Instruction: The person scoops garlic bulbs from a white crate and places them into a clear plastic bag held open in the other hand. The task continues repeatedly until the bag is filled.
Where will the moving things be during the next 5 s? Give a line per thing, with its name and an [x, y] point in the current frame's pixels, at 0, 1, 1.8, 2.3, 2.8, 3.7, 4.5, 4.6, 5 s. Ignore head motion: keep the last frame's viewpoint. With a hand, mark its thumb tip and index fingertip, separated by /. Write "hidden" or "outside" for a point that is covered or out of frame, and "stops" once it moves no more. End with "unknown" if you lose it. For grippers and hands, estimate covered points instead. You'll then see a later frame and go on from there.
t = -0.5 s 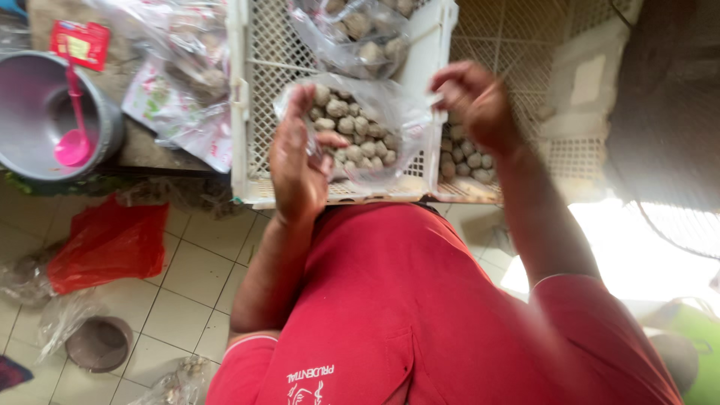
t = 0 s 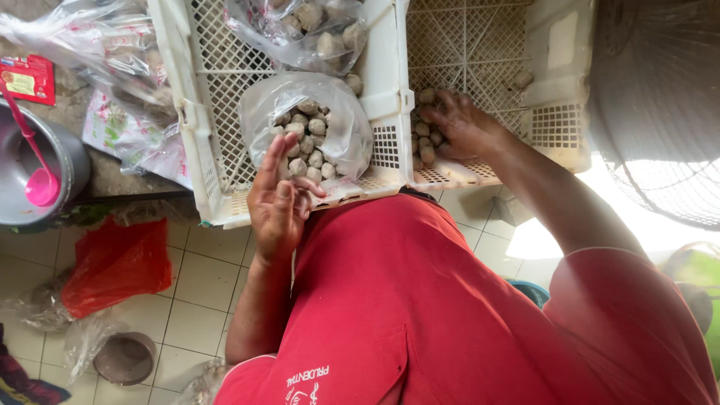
open clear plastic bag of small bulbs: [306, 133] [309, 131] [309, 131] [303, 133] [294, 129] [309, 129] [318, 125] stops
handful of beige bulbs: hidden hidden [444, 129] [454, 94] hidden hidden hidden hidden hidden
handful of beige bulbs: hidden hidden hidden hidden hidden [464, 137] [465, 92] [469, 90] [452, 122]
left hand: [284, 181]/[278, 135] [250, 183]/[260, 136] [251, 184]/[261, 137] [254, 179]/[261, 130] [264, 185]/[267, 119] [232, 202]/[255, 139] [274, 182]/[276, 125] [271, 184]/[276, 129] [262, 185]/[269, 130]
right hand: [442, 154]/[430, 113] [422, 113]/[413, 97] [450, 135]/[440, 119] [499, 67]/[459, 54] [314, 136]/[296, 118] [457, 153]/[455, 141] [463, 72]/[452, 75] [455, 102]/[454, 99] [459, 135]/[447, 113]

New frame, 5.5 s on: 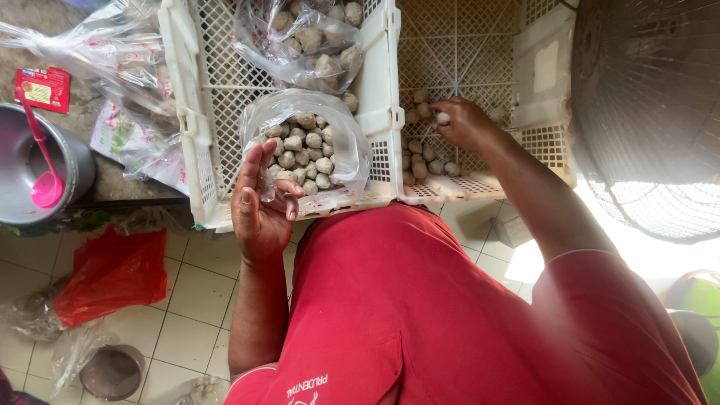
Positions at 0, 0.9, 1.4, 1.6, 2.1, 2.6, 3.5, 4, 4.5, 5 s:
open clear plastic bag of small bulbs: [305, 144] [295, 144] [291, 149] [304, 148] [306, 145] [307, 143] [300, 146] [320, 147] [347, 142] [332, 135]
handful of beige bulbs: [443, 118] [391, 137] hidden hidden hidden hidden hidden hidden hidden hidden
left hand: [241, 190]/[256, 144] [258, 195]/[262, 138] [233, 197]/[251, 139] [223, 200]/[245, 150] [217, 203]/[247, 155] [309, 173]/[297, 145] [365, 178]/[360, 174] [351, 159]/[357, 158] [304, 79]/[311, 73] [326, 169]/[325, 128]
right hand: [435, 127]/[430, 108] [412, 118]/[382, 107] [365, 135]/[350, 125] [483, 82]/[482, 74] [493, 112]/[499, 93] [472, 140]/[480, 125] [457, 156]/[472, 137] [454, 158]/[466, 147] [449, 157]/[459, 145] [344, 187]/[345, 157]

